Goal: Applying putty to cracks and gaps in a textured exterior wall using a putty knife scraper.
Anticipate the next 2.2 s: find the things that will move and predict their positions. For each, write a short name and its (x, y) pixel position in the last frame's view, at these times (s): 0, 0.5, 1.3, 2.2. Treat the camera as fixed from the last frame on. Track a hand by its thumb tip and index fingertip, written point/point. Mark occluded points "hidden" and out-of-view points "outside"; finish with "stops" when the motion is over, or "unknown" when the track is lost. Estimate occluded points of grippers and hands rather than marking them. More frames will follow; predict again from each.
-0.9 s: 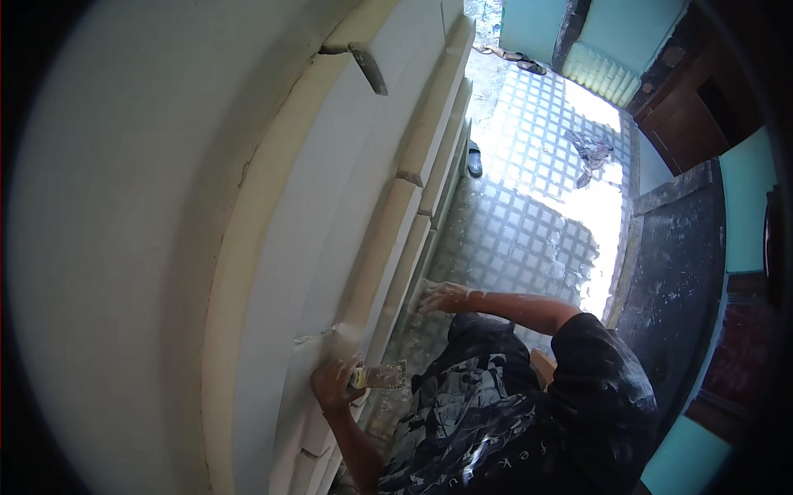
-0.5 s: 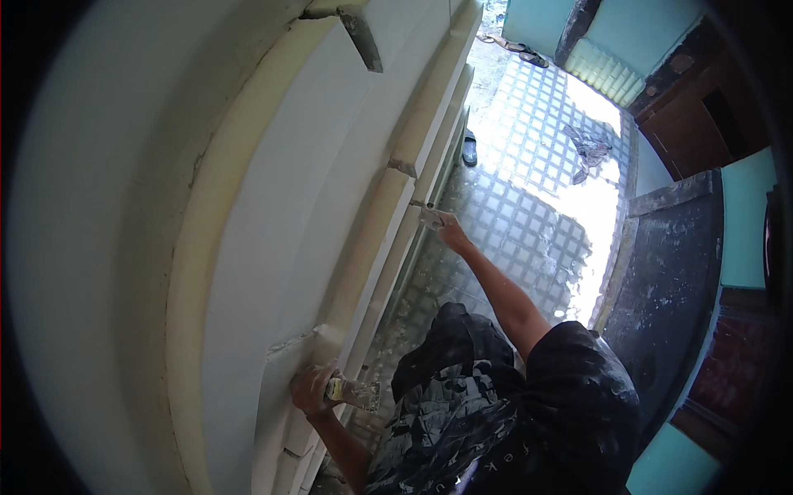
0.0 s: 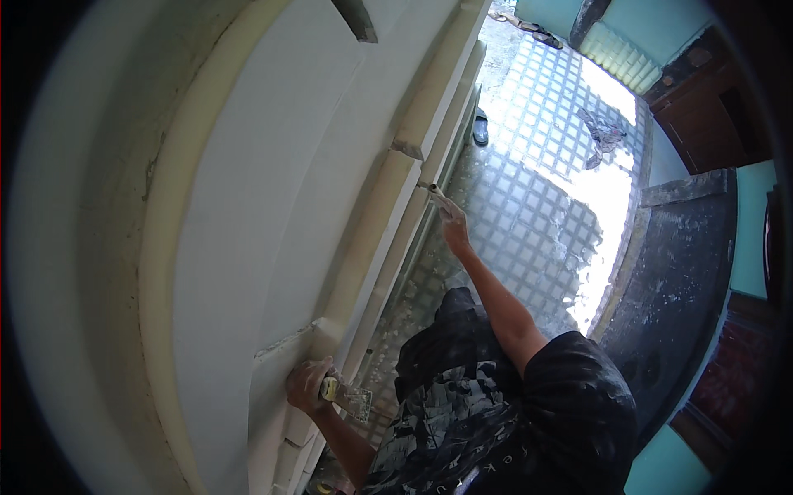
putty knife with yellow and black handle: (344, 396) (340, 382) (356, 378) (318, 485)
flat white putty scraper: (439, 198) (435, 204) (411, 265) (376, 358)
left hand: (322, 364)/(325, 361) (327, 357)/(327, 357) (354, 375)/(330, 354) (304, 463)/(305, 467)
right hand: (443, 214)/(441, 196) (447, 227)/(438, 215) (407, 261)/(404, 254) (375, 358)/(373, 352)

